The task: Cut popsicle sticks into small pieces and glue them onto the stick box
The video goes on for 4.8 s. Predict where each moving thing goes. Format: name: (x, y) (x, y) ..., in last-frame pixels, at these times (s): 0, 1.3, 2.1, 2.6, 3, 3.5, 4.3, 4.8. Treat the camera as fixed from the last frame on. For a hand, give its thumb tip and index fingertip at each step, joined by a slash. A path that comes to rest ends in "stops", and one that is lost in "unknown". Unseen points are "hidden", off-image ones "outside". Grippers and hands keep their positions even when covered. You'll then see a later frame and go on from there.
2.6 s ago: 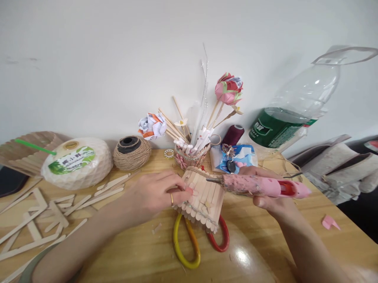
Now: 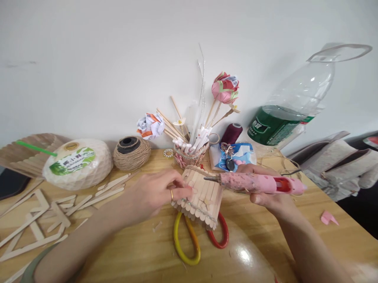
pink hot glue gun: (259, 183) (251, 181) (255, 184) (255, 185) (255, 185) (254, 185) (254, 184) (259, 186)
popsicle stick box with pink flower: (200, 197) (197, 191) (193, 219) (195, 223) (190, 220) (191, 220) (193, 221) (194, 208)
left hand: (173, 190)/(192, 190) (196, 185)/(194, 174) (180, 188)/(192, 180) (197, 201)/(187, 193) (191, 191)/(182, 190) (184, 186)/(184, 191) (195, 201)/(185, 193) (189, 201)/(185, 196)
right hand: (249, 199)/(242, 188) (241, 192)/(233, 183) (247, 199)/(238, 188) (248, 198)/(238, 188) (249, 199)/(240, 190) (248, 199)/(235, 187) (248, 199)/(241, 191) (254, 202)/(241, 192)

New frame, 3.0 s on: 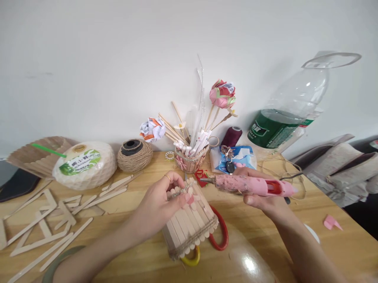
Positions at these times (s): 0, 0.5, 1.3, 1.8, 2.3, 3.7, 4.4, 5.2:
popsicle stick box with pink flower: (189, 219) (190, 219) (192, 220) (193, 207) (192, 209) (191, 207) (193, 208) (190, 206)
left hand: (190, 192)/(182, 190) (184, 187)/(183, 192) (194, 201)/(184, 193) (188, 201)/(184, 196) (185, 200)/(181, 198) (187, 197)/(185, 200) (188, 204)/(198, 206) (181, 198)/(189, 200)
right hand: (245, 199)/(238, 191) (244, 199)/(233, 188) (243, 199)/(238, 192) (249, 201)/(239, 193) (249, 201)/(239, 193) (252, 201)/(240, 192) (251, 203)/(239, 194) (247, 198)/(236, 189)

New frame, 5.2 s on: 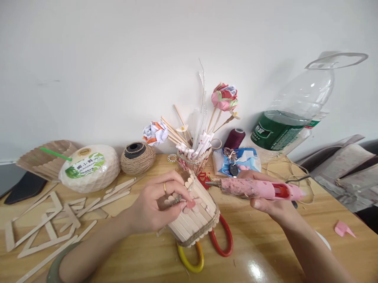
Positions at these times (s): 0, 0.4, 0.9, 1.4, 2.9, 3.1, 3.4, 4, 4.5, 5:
pink hot glue gun: (258, 189) (257, 189) (256, 190) (256, 189) (253, 189) (255, 188) (257, 183) (235, 188) (224, 207) (242, 222)
popsicle stick box with pink flower: (193, 211) (190, 209) (190, 210) (190, 210) (185, 199) (184, 199) (182, 199) (162, 188) (158, 208) (159, 257)
left hand: (183, 202)/(191, 205) (179, 198)/(185, 201) (181, 197)/(186, 201) (179, 202)/(182, 204) (174, 179)/(175, 187) (171, 175)/(172, 180) (172, 171)/(170, 173) (159, 161)/(155, 164) (158, 166)/(160, 171) (168, 200)/(176, 205)
right hand: (251, 203)/(240, 193) (252, 201)/(238, 193) (250, 202)/(239, 193) (247, 202)/(239, 194) (245, 201)/(235, 193) (247, 200)/(235, 191) (246, 193)/(230, 178) (232, 197)/(237, 195) (245, 214)/(230, 210) (200, 222)/(204, 210)

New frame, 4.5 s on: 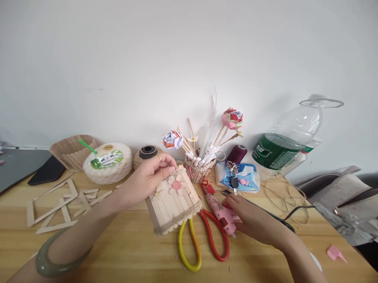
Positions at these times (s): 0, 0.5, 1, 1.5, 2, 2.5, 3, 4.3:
pink hot glue gun: (223, 215) (234, 209) stops
popsicle stick box with pink flower: (173, 200) (173, 238) (173, 242) (178, 258) (168, 258) (173, 253) (173, 242) (162, 230)
left hand: (176, 166)/(176, 171) (183, 193)/(189, 199) (190, 237)/(202, 240) (186, 229)/(196, 227) (177, 200)/(181, 201) (182, 195)/(182, 198) (180, 188)/(181, 189) (172, 182)/(175, 183)
right hand: (242, 223)/(229, 218) (208, 213)/(210, 207) (190, 250)/(206, 224) (190, 242)/(200, 218) (181, 237)/(193, 215) (182, 230)/(195, 210) (189, 224)/(194, 205) (201, 210)/(192, 208)

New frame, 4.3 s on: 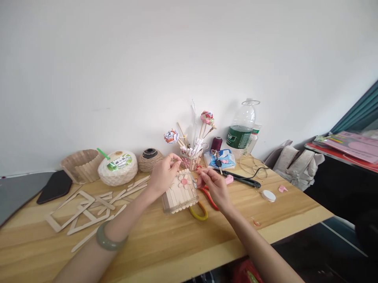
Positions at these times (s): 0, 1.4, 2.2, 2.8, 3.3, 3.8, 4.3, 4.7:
popsicle stick box with pink flower: (180, 192) (161, 176) (162, 173) stops
left hand: (180, 162)/(180, 164) (162, 159)/(164, 158) (164, 184)/(168, 186) (174, 197)/(175, 198) (174, 196)/(173, 199) (164, 198)/(164, 201) (164, 203)/(165, 207) (172, 205)/(175, 205)
right hand: (201, 172)/(195, 175) (177, 205)/(170, 193) (180, 196)/(180, 199) (174, 196)/(177, 195) (173, 196)/(179, 196) (179, 195)/(176, 195) (176, 197)/(178, 192) (173, 202)/(177, 195)

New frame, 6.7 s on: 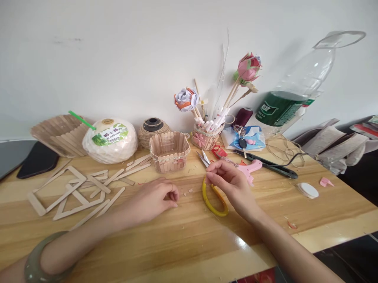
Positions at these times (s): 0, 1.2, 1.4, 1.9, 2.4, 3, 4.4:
left hand: (174, 203)/(176, 203) (145, 190)/(159, 188) (142, 193)/(156, 193) (166, 193)/(170, 197) (178, 200)/(180, 206) (181, 181)/(182, 179) (181, 177)/(180, 180)
right hand: (206, 172)/(208, 174) (223, 201)/(221, 206) (229, 203)/(227, 204) (198, 173)/(192, 176) (196, 173)/(193, 179) (186, 179)/(187, 183) (180, 180)/(182, 184)

